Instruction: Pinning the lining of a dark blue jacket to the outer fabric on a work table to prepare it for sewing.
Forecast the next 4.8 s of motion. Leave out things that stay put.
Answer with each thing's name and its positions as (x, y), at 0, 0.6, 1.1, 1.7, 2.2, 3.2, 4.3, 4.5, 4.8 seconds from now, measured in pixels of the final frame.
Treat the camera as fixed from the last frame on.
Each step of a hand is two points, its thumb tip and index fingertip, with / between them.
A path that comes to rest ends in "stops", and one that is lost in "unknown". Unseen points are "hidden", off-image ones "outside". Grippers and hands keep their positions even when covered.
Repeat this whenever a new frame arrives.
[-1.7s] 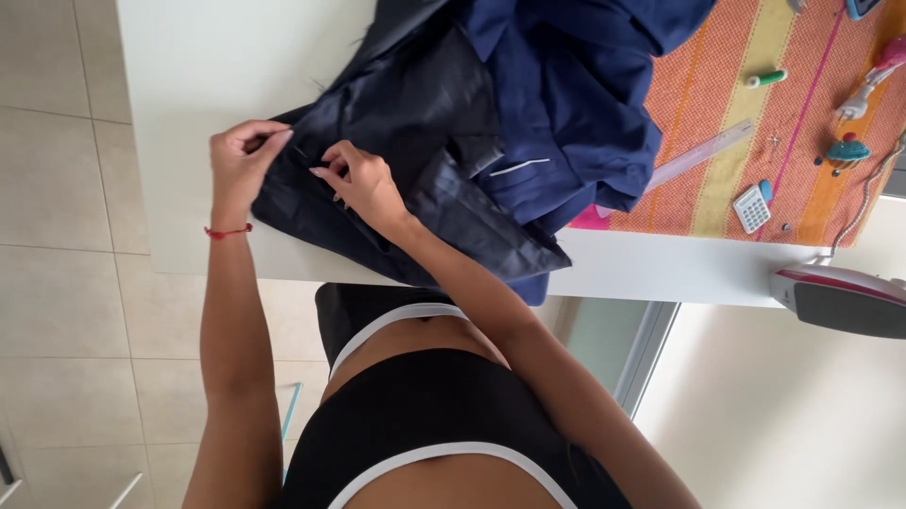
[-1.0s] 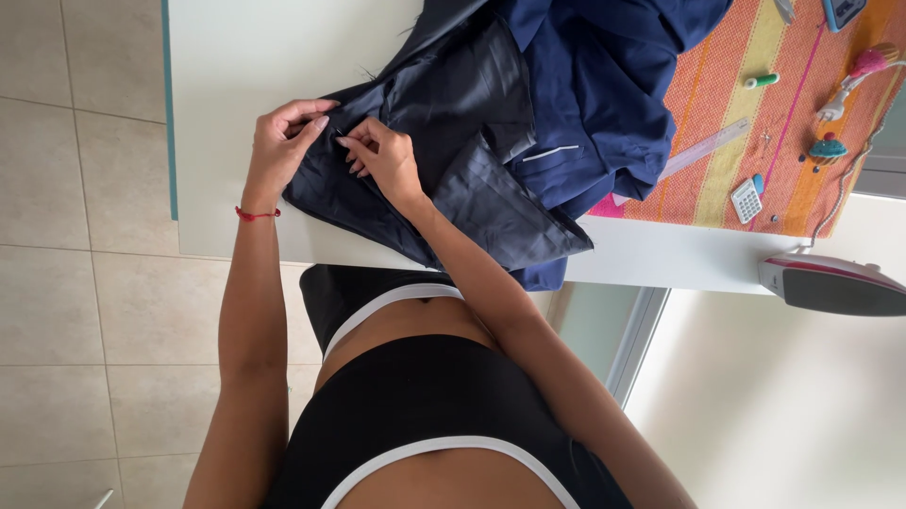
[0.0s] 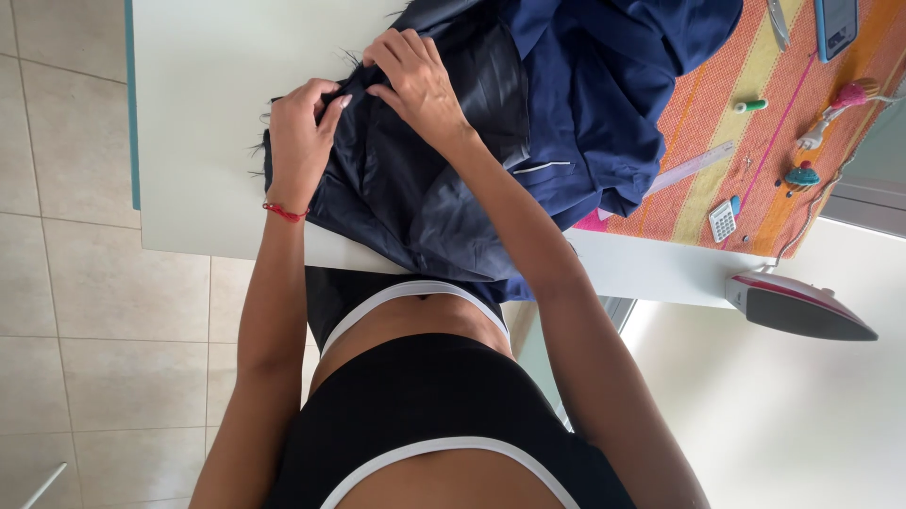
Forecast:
dark blue jacket with satin lining: (488, 127) (495, 127) (487, 128) (442, 113) (438, 111) (483, 152) (492, 143) (476, 142) (472, 151)
left hand: (347, 95)/(340, 101) (343, 94)/(343, 98) (358, 76)/(355, 82) (323, 76)/(307, 89) (326, 78)/(313, 80) (359, 97)/(360, 100) (355, 110)/(354, 94) (320, 160)/(302, 131) (261, 172)/(241, 153)
right hand: (369, 89)/(369, 64) (360, 72)/(370, 70) (404, 89)/(402, 61) (753, 199)/(756, 197) (758, 191)/(758, 192) (374, 121)/(374, 125) (392, 115)/(402, 112) (480, 128)/(489, 118) (495, 233)/(526, 206)

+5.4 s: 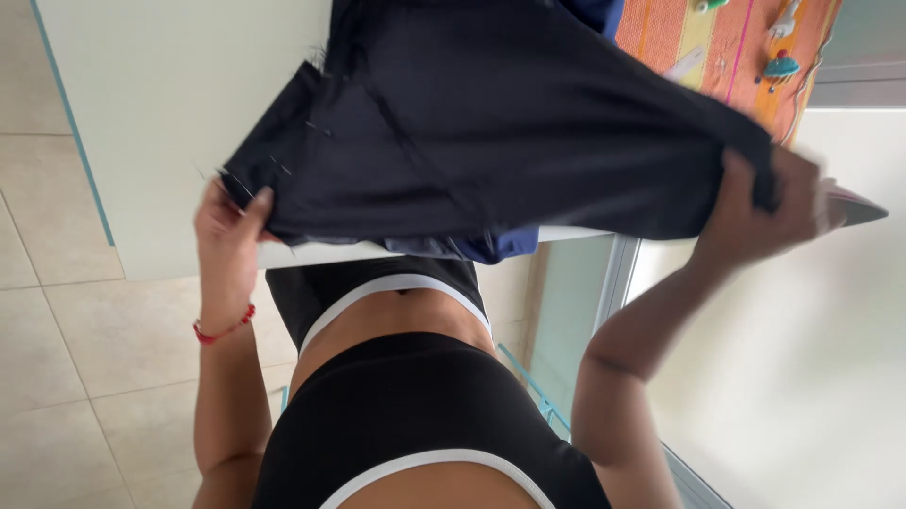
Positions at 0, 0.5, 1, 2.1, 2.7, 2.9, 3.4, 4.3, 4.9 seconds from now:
dark blue jacket with satin lining: (467, 127) (443, 85) (451, 49) (460, 38) (459, 29) (456, 22) (457, 24) (466, 21) outside
left hand: (267, 192)/(255, 189) (314, 89)/(270, 48) (347, 89)/(320, 63) (242, 18)/(239, 17) (325, 73)/(312, 76) (322, 65)/(315, 78) (317, 65)/(316, 64) (328, 34)/(326, 38) (320, 33)/(315, 40)
right hand: (722, 146)/(741, 154) (546, 37)/(562, 18) (498, 72)/(517, 56) outside (355, 65)/(355, 26) (351, 62)/(350, 35) (350, 27)/outside outside/(339, 6) outside

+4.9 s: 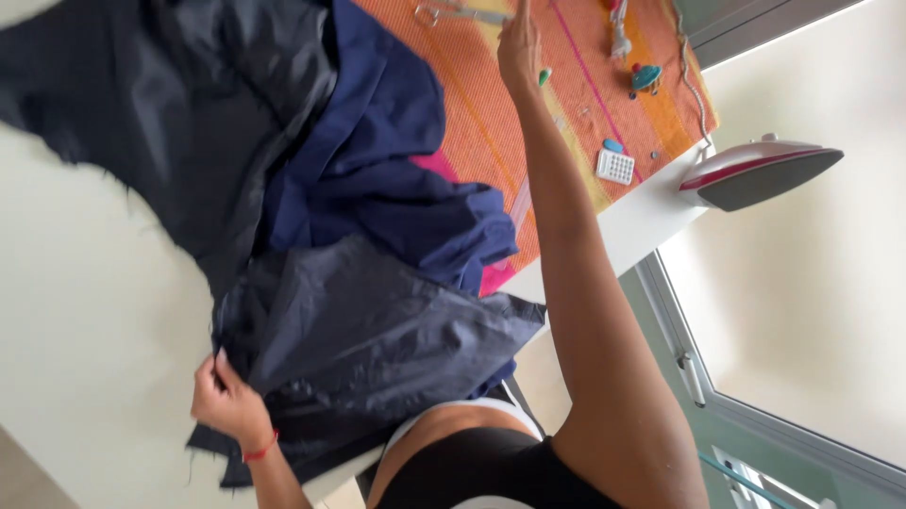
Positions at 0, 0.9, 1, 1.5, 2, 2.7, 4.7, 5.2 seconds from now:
dark blue jacket with satin lining: (283, 226) (287, 199) (286, 200) (289, 210) (305, 273) (275, 326) hidden hidden
right hand: (508, 18)/outside (513, 2)/outside (515, 2)/outside (501, 30)/outside (274, 270)/(254, 241) (209, 356)/(216, 357) unknown

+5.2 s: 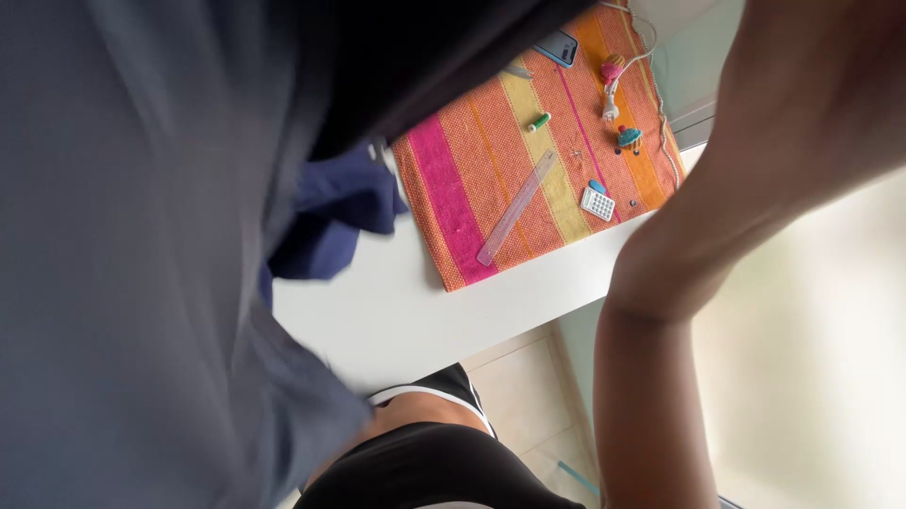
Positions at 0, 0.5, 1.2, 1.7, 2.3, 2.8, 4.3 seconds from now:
dark blue jacket with satin lining: hidden (322, 215) (310, 248) (351, 262) (307, 244) (299, 257) (290, 270)

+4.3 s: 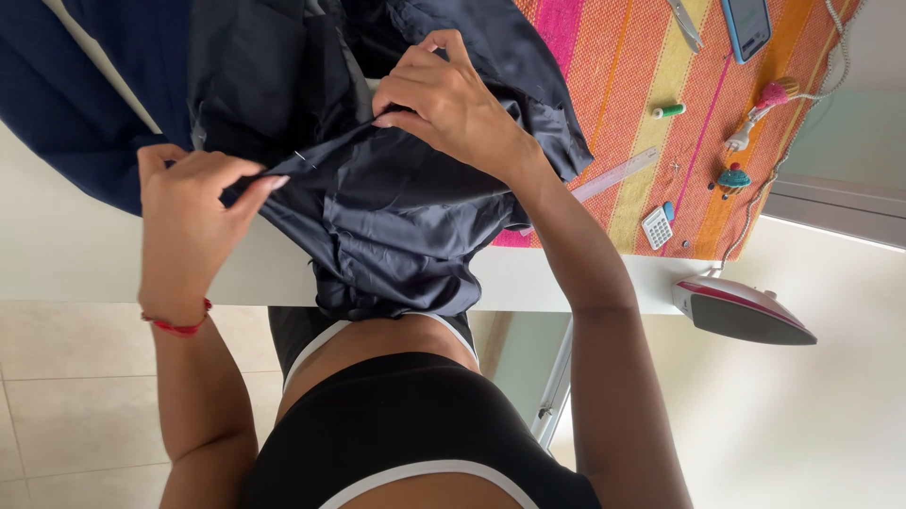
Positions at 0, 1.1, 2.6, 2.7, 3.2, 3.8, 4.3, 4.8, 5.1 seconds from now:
dark blue jacket with satin lining: (304, 127) (412, 121) (353, 99) (343, 100) (347, 104) (343, 96) (342, 97) (346, 100) (358, 98)
left hand: (290, 179)/(263, 184) (355, 110)/(345, 113) (366, 123)/(358, 126) (365, 121)/(359, 122) (366, 120)/(360, 122) (360, 118)/(364, 118) (368, 122)/(372, 120) (357, 124)/(357, 117) (362, 129)/(363, 120)
right hand: (369, 116)/(387, 116) (618, 156)/(639, 142) (650, 183)/(653, 184) (647, 187)/(648, 190) (552, 181)/(540, 189) (379, 151)/(375, 156) (370, 149)/(368, 152) (365, 158)/(366, 158) (376, 158)/(386, 156)

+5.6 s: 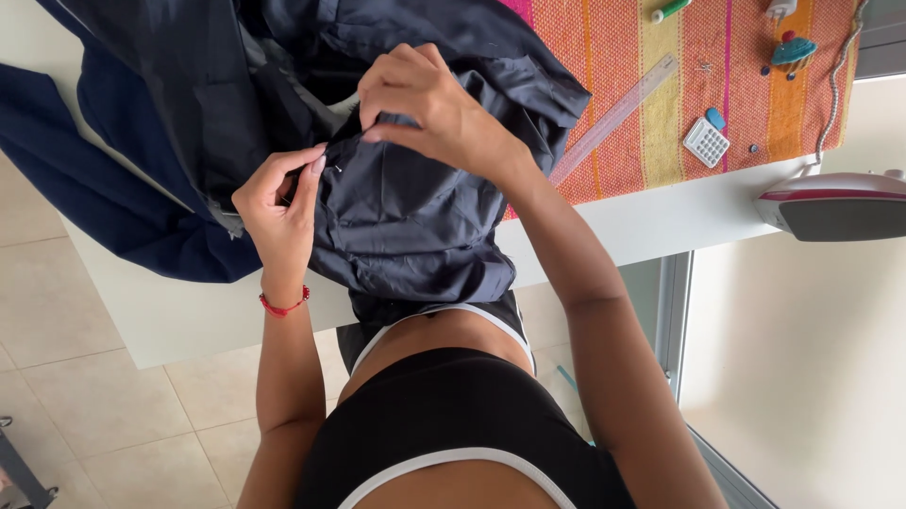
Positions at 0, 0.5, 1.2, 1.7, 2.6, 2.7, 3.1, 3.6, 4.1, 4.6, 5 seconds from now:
dark blue jacket with satin lining: (311, 120) (314, 117) (328, 120) (339, 136) (387, 94) (388, 87) (375, 106) (345, 147) (390, 137) (408, 141) (397, 159)
left hand: (319, 157)/(326, 153) (316, 158)/(326, 153) (374, 163)/(366, 161) (406, 198)/(398, 185) (369, 172)/(363, 177) (368, 170)/(364, 175) (360, 190)/(349, 188) (272, 202)/(257, 199) (315, 183)/(304, 182) (373, 182)/(366, 192) (389, 186)/(380, 194)
right hand: (356, 132)/(372, 130) (364, 117)/(377, 122) (373, 130)/(394, 137) (404, 180)/(415, 178) outside outside outside (749, 6)/outside (688, 76)/(700, 79) (710, 103)/(716, 88) (670, 126)/(667, 121)

